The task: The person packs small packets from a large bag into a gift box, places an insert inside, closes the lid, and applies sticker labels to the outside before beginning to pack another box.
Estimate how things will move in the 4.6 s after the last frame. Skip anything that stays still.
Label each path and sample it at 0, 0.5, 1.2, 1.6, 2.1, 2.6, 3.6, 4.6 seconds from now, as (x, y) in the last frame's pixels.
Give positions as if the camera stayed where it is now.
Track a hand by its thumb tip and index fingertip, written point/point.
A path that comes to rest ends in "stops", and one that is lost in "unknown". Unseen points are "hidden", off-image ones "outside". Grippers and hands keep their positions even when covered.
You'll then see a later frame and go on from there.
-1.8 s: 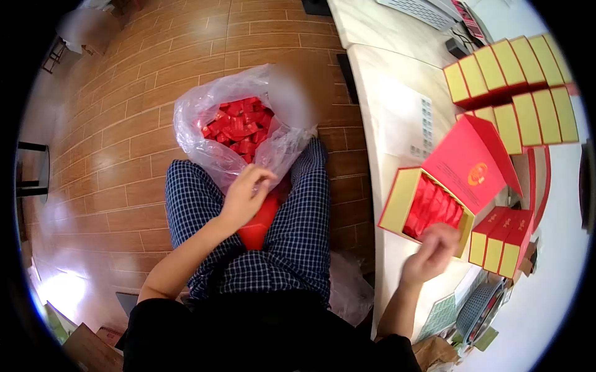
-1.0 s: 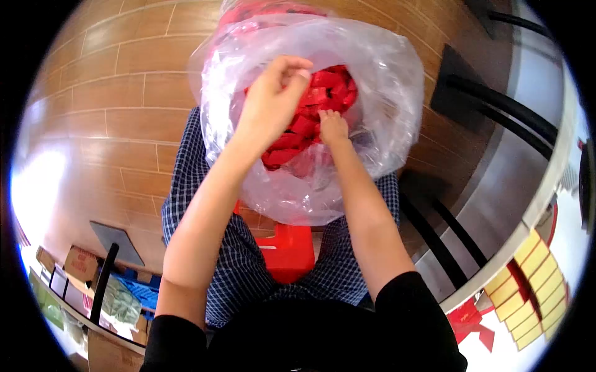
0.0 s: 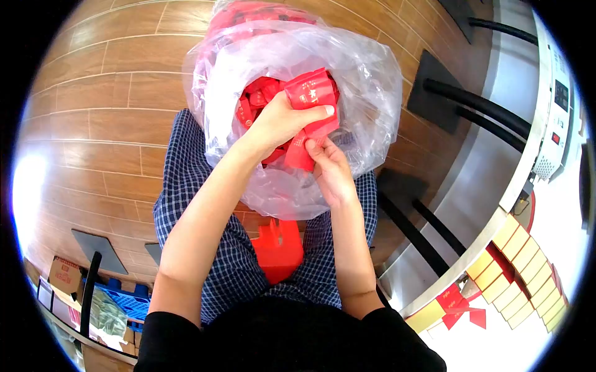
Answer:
large bunch of red packets: (310, 107) (339, 133) (320, 120) (255, 69) (277, 92) (337, 116) (344, 193) (435, 347)
left hand: (327, 109)/(328, 96) (345, 134)/(351, 96) (339, 135)/(323, 90) (280, 64)/(264, 65) (304, 92)/(270, 81) (347, 129)/(317, 89) (370, 209)/(357, 170) (434, 358)/(455, 345)
right hand: (313, 139)/(306, 131) (356, 140)/(359, 120) (344, 90)/(337, 90) (286, 94)/(294, 96) (310, 119)/(320, 106) (326, 108)/(318, 102) (338, 240)/(361, 227) (440, 357)/(449, 349)

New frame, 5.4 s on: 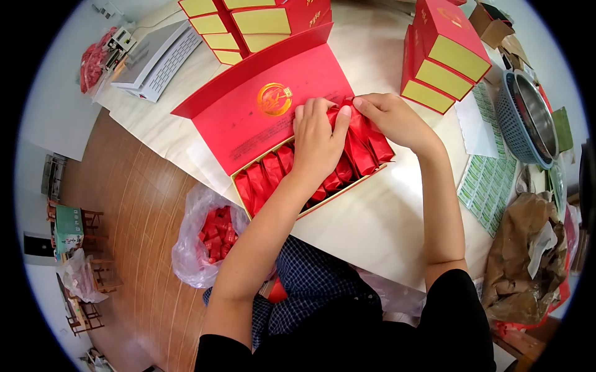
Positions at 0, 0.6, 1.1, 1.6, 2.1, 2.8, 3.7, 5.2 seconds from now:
red and gold gift box with hinged lid: (296, 158) (296, 159) (289, 166) (280, 166) (293, 163) stops
large bunch of red packets: (359, 147) (348, 168) (336, 165) stops
small bunch of red packets: hidden hidden hidden hidden hidden hidden (187, 230) (387, 118)
left hand: (347, 112)/(329, 107) (348, 121)/(342, 112) (235, 195)/(221, 175) (246, 212)/(230, 184) (164, 275)/(164, 269) (164, 265)/(164, 262) (172, 257)/(183, 251) (315, 171)/(313, 131)
right hand: (358, 103)/(358, 115) (352, 130)/(359, 123) (345, 129)/(356, 122) (320, 138)/(338, 124) (187, 238)/(178, 227) (238, 243)/(228, 243) (187, 236)/(184, 225) (376, 117)/(424, 54)

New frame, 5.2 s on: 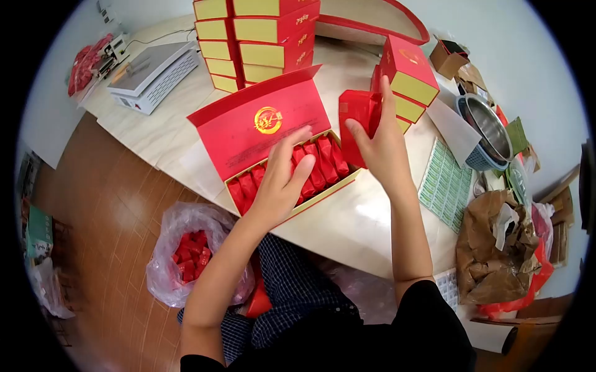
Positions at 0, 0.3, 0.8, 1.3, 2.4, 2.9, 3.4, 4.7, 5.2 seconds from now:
small bunch of red packets: (358, 123) (363, 117) (338, 118) (326, 140) (328, 166) (334, 171) (332, 156) stops
left hand: (309, 158)/(307, 132) (336, 146)/(339, 142) (325, 151)/(321, 151) (315, 148)/(315, 149) (308, 137)/(314, 121) (324, 173)/(320, 144) (311, 162)/(317, 153) (307, 161)/(312, 155) (307, 161)/(312, 154)
right hand: (350, 122)/(381, 82) (359, 116)/(381, 81) (335, 127)/(349, 94) (330, 141)/(331, 125) (316, 129)/(324, 121) (324, 138)/(325, 138) (487, 216)/(487, 211) (498, 227)/(504, 221) (490, 217)/(495, 213)

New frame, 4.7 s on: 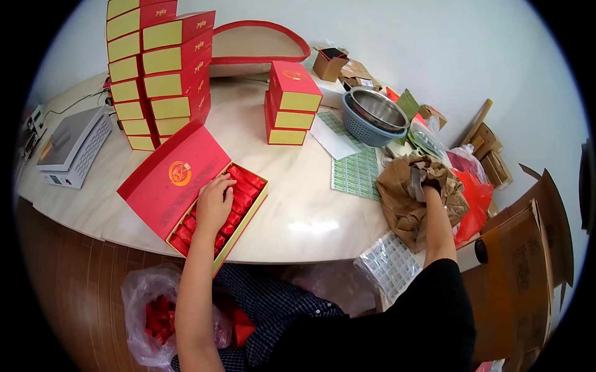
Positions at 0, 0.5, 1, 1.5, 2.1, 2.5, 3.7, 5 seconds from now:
stack of white translucent insert sheets: hidden hidden hidden hidden (387, 150) (375, 164) (335, 195) (338, 197)
left hand: (230, 188)/(232, 183) (230, 189)/(232, 182) (229, 188)/(231, 182) (231, 188)/(232, 182) (229, 188)/(232, 183) (229, 188)/(232, 182) (244, 196)/(237, 176) unknown
right hand: (417, 181)/(421, 175) (406, 178)/(410, 172) (407, 171)/(410, 168) (443, 170)/(443, 172) (436, 123)/(428, 120) (363, 170)/(361, 155) (325, 182)/(331, 173) (320, 218)/(320, 210)

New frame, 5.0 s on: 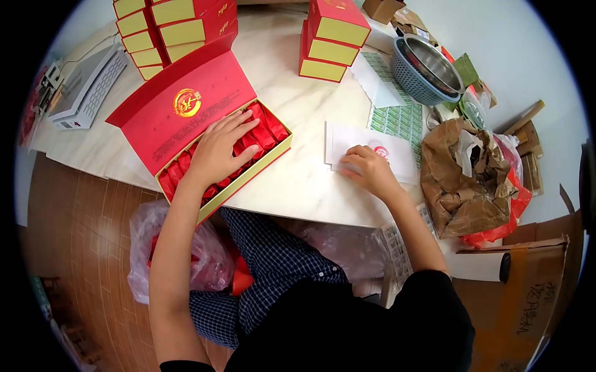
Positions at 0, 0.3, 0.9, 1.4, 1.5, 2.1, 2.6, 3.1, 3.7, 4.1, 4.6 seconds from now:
right hand: (346, 172)/(347, 163) (347, 171)/(346, 163) (343, 173)/(344, 163) (338, 173)/(343, 165) (339, 174)/(344, 166) (362, 154)/(363, 151) (355, 154)/(353, 153) (353, 153)/(351, 154) (346, 155)/(354, 153) (352, 150)/(355, 151) (345, 156)/(354, 151)

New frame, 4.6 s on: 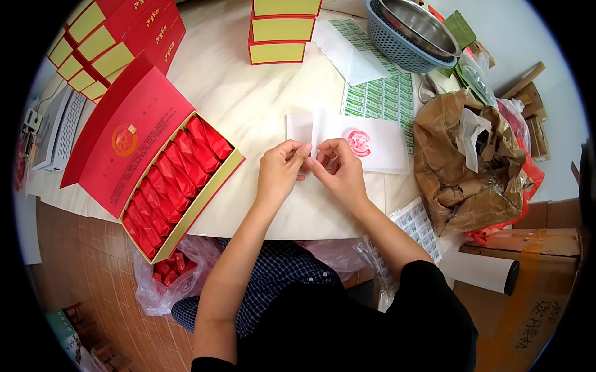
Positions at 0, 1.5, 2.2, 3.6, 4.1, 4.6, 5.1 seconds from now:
red and gold gift box with hinged lid: (167, 177) (167, 177) (167, 177) (167, 177) (167, 177) (163, 178) (178, 185)
translucent insert sheet with red logo: (356, 142) (355, 142) (346, 141) (159, 193) (155, 197) (155, 197) hidden
left hand: (310, 143)/(309, 153) (309, 146)/(308, 155) (303, 149)/(298, 142) (130, 232)/(119, 221) (126, 239)/(109, 229) (115, 227)/(108, 213) (134, 248)/(126, 215)
right hand: (309, 161)/(320, 151) (311, 164)/(318, 160) (338, 147)/(342, 148) (307, 172)/(305, 174) (265, 162)/(261, 162) (185, 106)/(188, 91) (175, 149)/(175, 147)

